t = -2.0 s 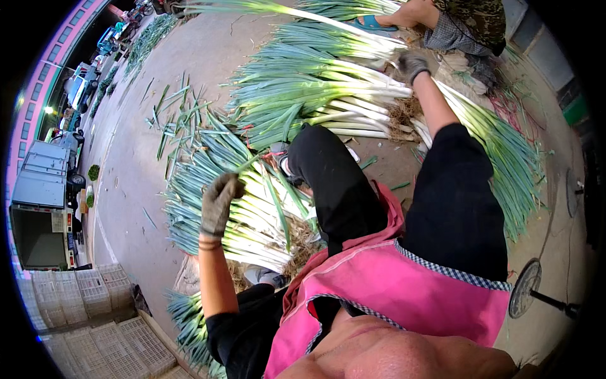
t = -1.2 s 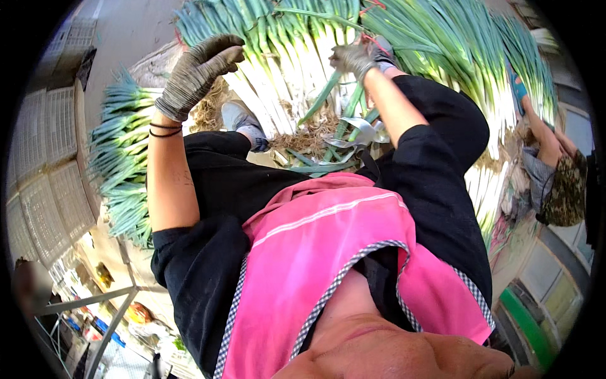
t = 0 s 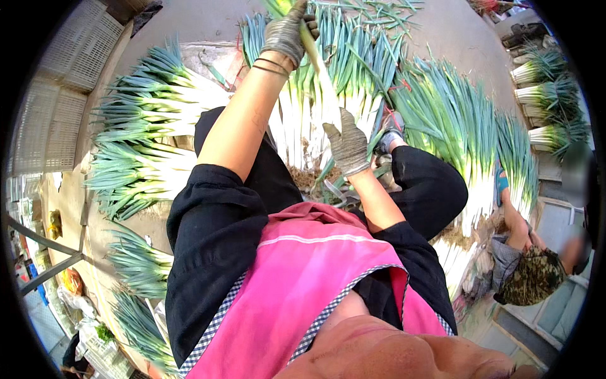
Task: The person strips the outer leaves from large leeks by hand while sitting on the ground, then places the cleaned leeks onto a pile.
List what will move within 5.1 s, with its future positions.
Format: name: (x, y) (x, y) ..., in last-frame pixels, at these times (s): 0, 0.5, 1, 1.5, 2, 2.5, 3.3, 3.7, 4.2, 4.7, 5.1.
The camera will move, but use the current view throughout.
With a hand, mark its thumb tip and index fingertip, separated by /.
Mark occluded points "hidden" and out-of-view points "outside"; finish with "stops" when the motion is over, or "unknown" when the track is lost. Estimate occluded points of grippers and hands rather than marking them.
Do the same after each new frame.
thin leek with green top: (309, 45) (345, 46) (365, 53) (321, 62) (267, 43) (212, 57) outside outside outside (254, 68) (282, 59)
left hand: (305, 7)/(313, 18) (359, 46)/(360, 53) (342, 132)/(343, 129) (318, 33)/(319, 36) (254, 21)/(252, 23) (198, 49)/(195, 54) (247, 13)/(259, 22) (300, 45)/(284, 43) (283, 46)/(276, 52) (234, 20)/(242, 30) (257, 7)/(263, 19)
right hand: (326, 123)/(339, 110) (362, 123)/(347, 121) (389, 119)/(355, 122) (339, 91)/(341, 88) (348, 130)/(348, 114) (264, 96)/(263, 90) (299, 71)/(300, 58) (280, 95)/(275, 90) (307, 72)/(299, 73) (310, 128)/(307, 117) (364, 166)/(367, 152)

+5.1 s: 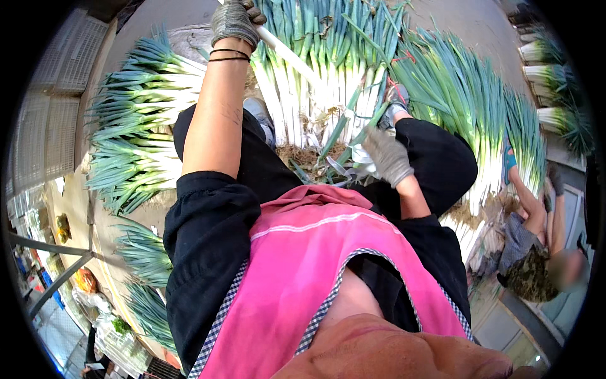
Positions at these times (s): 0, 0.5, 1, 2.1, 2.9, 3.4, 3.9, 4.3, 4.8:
thin leek with green top: (265, 36) (294, 26) (310, 24) (288, 27) (466, 24) (478, 127) hidden hidden hidden
thick leek with roots: hidden hidden hidden hidden hidden hidden hidden (328, 83) (320, 33)
left hand: outside outside outside outside (354, 18)/(359, 19) (312, 14)/(313, 16) (259, 8)/(276, 7) (238, 21)/(251, 22) (317, 17)/(321, 28)
right hand: (364, 143)/(367, 128) (334, 116)/(333, 105) (362, 99)/(359, 97) (362, 102)/(353, 102) (445, 123)/(450, 112) (515, 154)/(513, 154) (334, 104)/(339, 106) (326, 124)/(330, 124) (331, 115)/(323, 106)

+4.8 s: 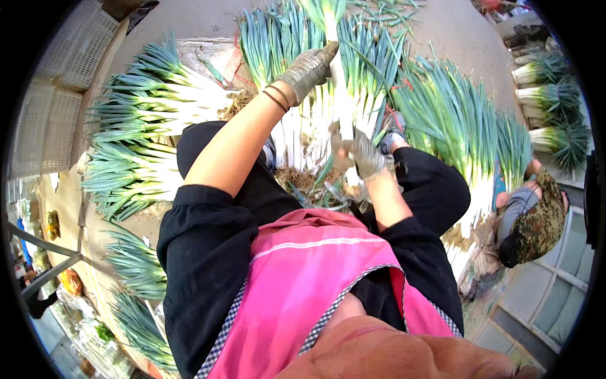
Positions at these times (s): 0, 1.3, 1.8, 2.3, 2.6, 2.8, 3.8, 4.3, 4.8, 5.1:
thick leek with roots: (336, 62) (303, 51) (374, 57) (341, 73) (338, 42) (349, 36) (131, 270) (175, 266) (167, 271) hidden
long green outer leek leaf: hidden (239, 28) (213, 36) (262, 27) (249, 102) stops
left hand: (335, 45)/(336, 56) (285, 25)/(275, 30) outside/(283, 1) (346, 28)/(344, 38) (369, 68)/(358, 73) (364, 90)/(357, 90) (161, 261)/(160, 263) (216, 259)/(221, 261) (201, 254)/(203, 252) (124, 191)/(129, 182)
right hand: (340, 142)/(331, 132) (343, 153)/(355, 138) (398, 181)/(373, 181) (369, 162)/(351, 168) (368, 144)/(340, 158) (362, 127)/(347, 123) (273, 120)/(267, 113) (330, 147)/(330, 147) (326, 141)/(327, 144) (285, 153)/(292, 151)

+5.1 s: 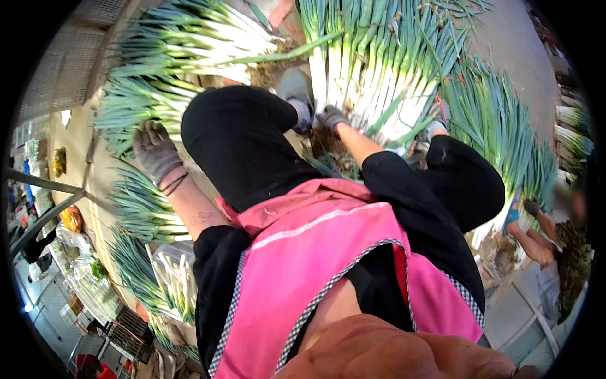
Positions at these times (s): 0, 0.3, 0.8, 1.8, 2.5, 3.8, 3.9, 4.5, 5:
thick leek with roots: (333, 66) (344, 63) (383, 39) (400, 40) (404, 43) hidden hidden hidden hidden
leek with curved white stem: hidden hidden hidden hidden hidden hidden hidden (370, 74) (384, 60)
left hand: (138, 141)/(143, 131) outside (397, 12)/(393, 22) (411, 6)/(404, 10) outside/(409, 8) outside/(383, 1) (394, 2)/(394, 10) (351, 6)/(353, 12) (399, 28)/(386, 35)
right hand: (318, 113)/(325, 112) (322, 100)/(326, 102) (394, 110)/(367, 123) (401, 137)/(391, 124) (384, 167)/(381, 151) (490, 111)/(485, 103) (434, 92)/(430, 85) (357, 97)/(361, 96) (371, 114)/(388, 97)

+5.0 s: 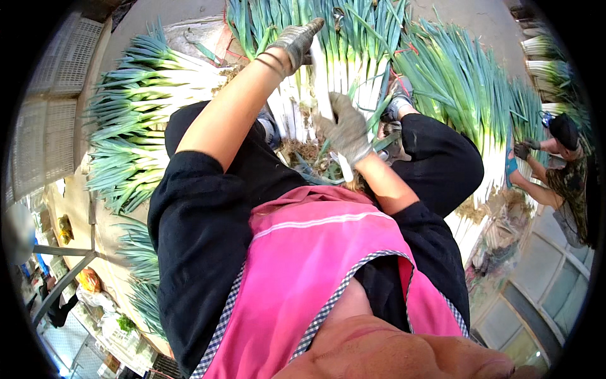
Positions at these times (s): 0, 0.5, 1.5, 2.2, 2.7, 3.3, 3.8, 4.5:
leek with curved white stem: (318, 57) (335, 58) (283, 26) (272, 19) outside (352, 62) (241, 75) (171, 301)
left hand: (323, 22)/(317, 33) outside outside outside outside (330, 69)/(324, 59) (226, 78)/(223, 77) (160, 303)/(165, 298)
right hand: (320, 113)/(333, 91) (320, 86)/(325, 93) (360, 128)/(355, 126) (333, 144)/(350, 140) (442, 12)/(434, 9) (484, 70)/(470, 58) (370, 89)/(371, 79) (345, 46)/(345, 39)

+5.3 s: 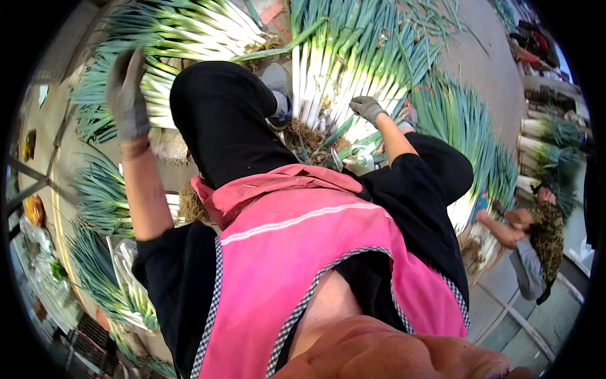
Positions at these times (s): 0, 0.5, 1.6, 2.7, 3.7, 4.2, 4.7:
long slender leek: hidden (356, 72) (354, 46) (342, 16) (372, 16) (427, 52) (508, 212)
left hand: (142, 61)/(140, 52) outside outside/(357, 3) outside (390, 18)/(381, 20) (430, 71)/(422, 80) (419, 91)/(413, 90)
right hand: (352, 106)/(353, 106) (340, 94)/(346, 93) (339, 124)/(347, 118) (363, 126)/(359, 115) (363, 127)/(361, 116) (379, 158)/(387, 143) (475, 243)/(473, 246)

